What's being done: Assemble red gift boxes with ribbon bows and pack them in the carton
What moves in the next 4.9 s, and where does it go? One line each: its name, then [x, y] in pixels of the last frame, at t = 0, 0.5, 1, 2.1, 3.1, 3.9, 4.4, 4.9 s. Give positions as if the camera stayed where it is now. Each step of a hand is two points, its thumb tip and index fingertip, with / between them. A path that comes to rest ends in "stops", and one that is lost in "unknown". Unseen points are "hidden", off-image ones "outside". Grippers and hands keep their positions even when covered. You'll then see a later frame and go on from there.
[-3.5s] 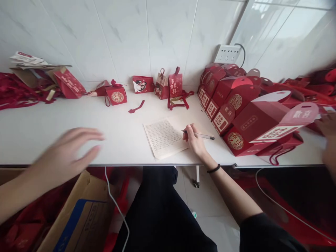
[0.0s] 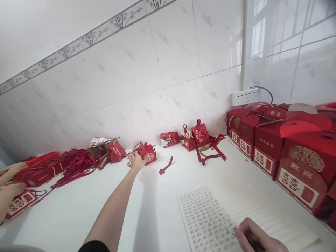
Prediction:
red gift box with bow and round gold emblem: [148, 155] [149, 155] [145, 191] outside outside outside stops
clear pen with black cap: hidden hidden hidden [201, 242] [196, 232] [216, 218] [230, 226] [230, 226]
left hand: [146, 159]/[138, 151] [151, 156]/[142, 147] [141, 206]/[138, 173] outside outside outside [140, 249]/[144, 234] [139, 245]/outside

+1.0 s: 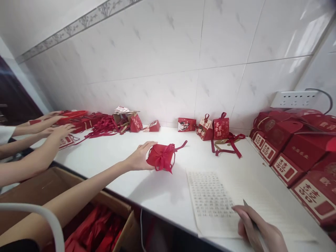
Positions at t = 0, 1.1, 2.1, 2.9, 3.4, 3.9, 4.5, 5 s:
red gift box with bow and round gold emblem: [161, 157] [174, 210] [172, 206] [171, 207] [171, 208] [171, 208] [168, 207] [176, 212]
clear pen with black cap: hidden [214, 199] [208, 193] [226, 191] [238, 199] stops
left hand: [157, 167]/[158, 143] [171, 207]/[165, 225] [159, 208]/[154, 211] [146, 190]/[146, 190] [159, 191]/[161, 184] [160, 188]/[156, 193] [170, 192]/[171, 191] [175, 200]/[173, 195]

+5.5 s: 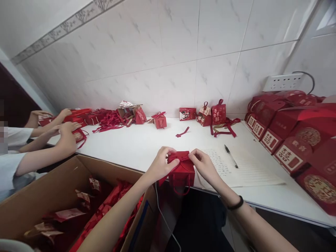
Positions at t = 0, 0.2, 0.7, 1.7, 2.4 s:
red gift box with bow and round gold emblem: [181, 169] [180, 169] [180, 169] [186, 171] [188, 173]
left hand: [176, 160]/[176, 156] [170, 160]/[168, 160] [170, 158]/[166, 167] [180, 158]/[178, 159] [186, 165]/[185, 167]
right hand: [189, 154]/[191, 161] [187, 153]/[192, 161] [188, 155]/[191, 162] [194, 161]/[197, 167] [198, 165]/[201, 172]

